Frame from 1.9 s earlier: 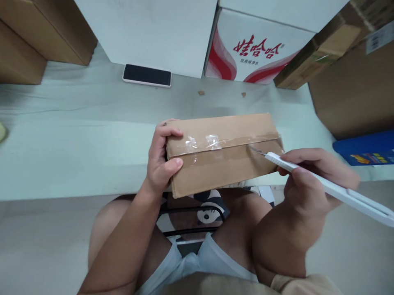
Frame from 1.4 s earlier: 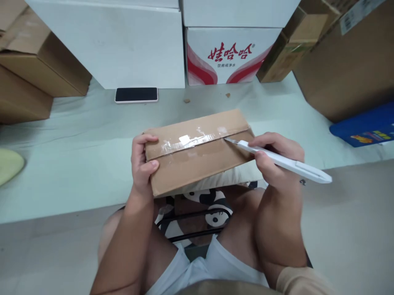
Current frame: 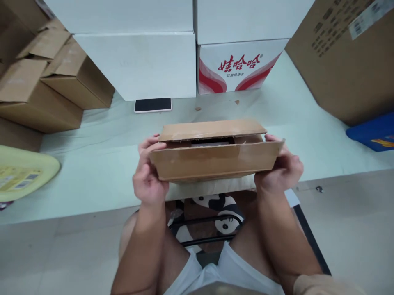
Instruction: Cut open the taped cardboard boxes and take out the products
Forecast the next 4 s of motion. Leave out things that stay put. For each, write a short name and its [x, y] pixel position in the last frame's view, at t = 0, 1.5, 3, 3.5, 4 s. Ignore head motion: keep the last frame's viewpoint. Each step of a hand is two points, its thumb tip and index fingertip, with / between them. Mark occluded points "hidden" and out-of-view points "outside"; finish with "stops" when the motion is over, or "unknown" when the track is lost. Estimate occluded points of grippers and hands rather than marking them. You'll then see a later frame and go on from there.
taped cardboard box with green print: [215, 152] [197, 146] [193, 138] [154, 127] [108, 115]
white utility knife: hidden hidden [241, 137] [242, 146] [242, 146]
white Super Meal product box: hidden [228, 166] hidden hidden [229, 149]
left hand: [143, 166]/[163, 151] [180, 155]/[172, 160] unknown
right hand: [294, 155]/[266, 158] [292, 171]/[250, 179] [235, 160]/[254, 139] [209, 150]/[199, 132] [257, 143]/[243, 137]

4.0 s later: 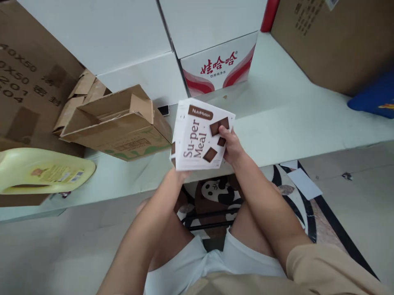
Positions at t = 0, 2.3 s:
left hand: [199, 140]/[205, 138] [204, 151]/[202, 158]

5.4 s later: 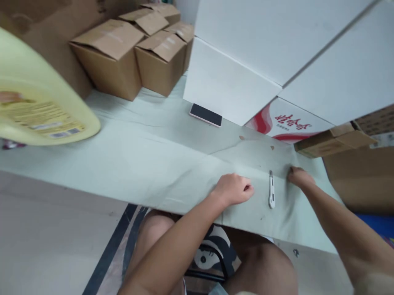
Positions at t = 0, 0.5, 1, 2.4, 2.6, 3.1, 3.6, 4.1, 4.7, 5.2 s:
white utility knife: [272, 190] hidden hidden [293, 196] [336, 210] [324, 228] [316, 232] [303, 219] [316, 224] [370, 241]
narrow taped cardboard box: [111, 59] [111, 59] [116, 66] [266, 187] [268, 189] [270, 189] [269, 190] [264, 190] [264, 190] [270, 191]
left hand: [248, 189]/[243, 195] [226, 173]/[222, 180] [206, 157]/[202, 165] [248, 180]/[246, 159] [252, 174]/[245, 164] [253, 178]/[248, 168] [252, 180]/[247, 169] [243, 179]/[243, 167] stops
right hand: [284, 167]/[286, 165] [143, 98]/[140, 90] [124, 93]/[118, 70] [295, 192]/[294, 183] [340, 204]/[335, 205] [299, 208]/[290, 203] [284, 207]/[281, 203] [285, 202]/[285, 201] [288, 200]/[297, 193] [345, 222]/[361, 215]

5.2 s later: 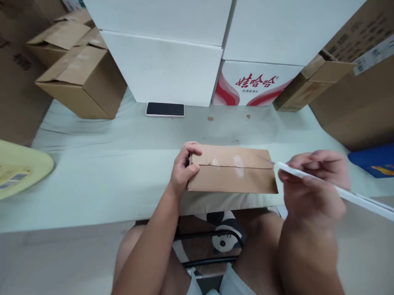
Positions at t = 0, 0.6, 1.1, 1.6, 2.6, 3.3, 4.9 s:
white utility knife: [336, 190] [269, 159] [259, 154] [262, 154] [262, 158] stops
narrow taped cardboard box: [231, 169] [230, 171] [227, 171] [233, 169] [235, 180] [234, 177] [229, 173]
teal and white lint remover box: hidden hidden [231, 162] [231, 162] [232, 181] [227, 178] [225, 181]
left hand: [198, 167]/[198, 156] [197, 164]/[193, 151] [203, 153]/[190, 156] [186, 151]/[193, 165] [225, 149]/[214, 151] [228, 161]/[207, 158] [227, 176]/[200, 162]
right hand: [298, 180]/[311, 167] [267, 160]/[270, 157] [260, 160]/[259, 153] [287, 180]/[245, 169] [243, 212]/[264, 197] [247, 209]/[266, 191] [232, 212]/[255, 198]

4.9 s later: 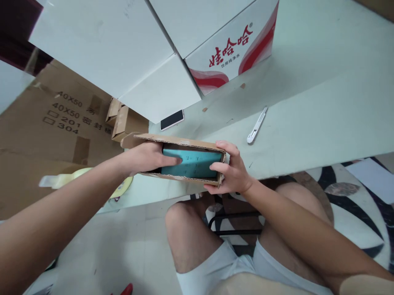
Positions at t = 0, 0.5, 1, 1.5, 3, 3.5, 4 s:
narrow taped cardboard box: [179, 158] [181, 163] [189, 153] [229, 102] stops
teal and white lint remover box: [191, 163] [186, 163] [167, 143] [149, 124] [135, 200] [359, 152] [292, 40]
left hand: [184, 160]/[176, 154] [171, 164]/[147, 162] unknown
right hand: [204, 184]/[208, 171] [208, 185]/[208, 167] [208, 172]/[211, 151] [225, 130]/[244, 104] unknown

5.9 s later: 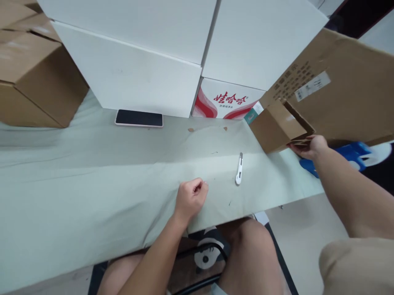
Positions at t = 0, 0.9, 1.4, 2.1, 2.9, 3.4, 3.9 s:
white utility knife: [239, 169] [239, 169] hidden hidden [233, 165] [256, 164] [280, 212]
narrow taped cardboard box: [280, 127] [260, 115] stops
plain taped cardboard box: [40, 82] [40, 82] [30, 81] [200, 174] [184, 173] [197, 175] [217, 195]
left hand: [206, 183]/[196, 196] [166, 193]/[158, 214] [139, 195]/[129, 218] [138, 204]/[142, 170] [162, 193]/[150, 167] [176, 201]/[159, 176] [193, 220]/[177, 198]
right hand: [306, 136]/[298, 135] [152, 154]/[148, 144] outside [231, 178]/[226, 155] [230, 171]/[225, 163] [262, 162]/[256, 146] [285, 224]/[240, 195]

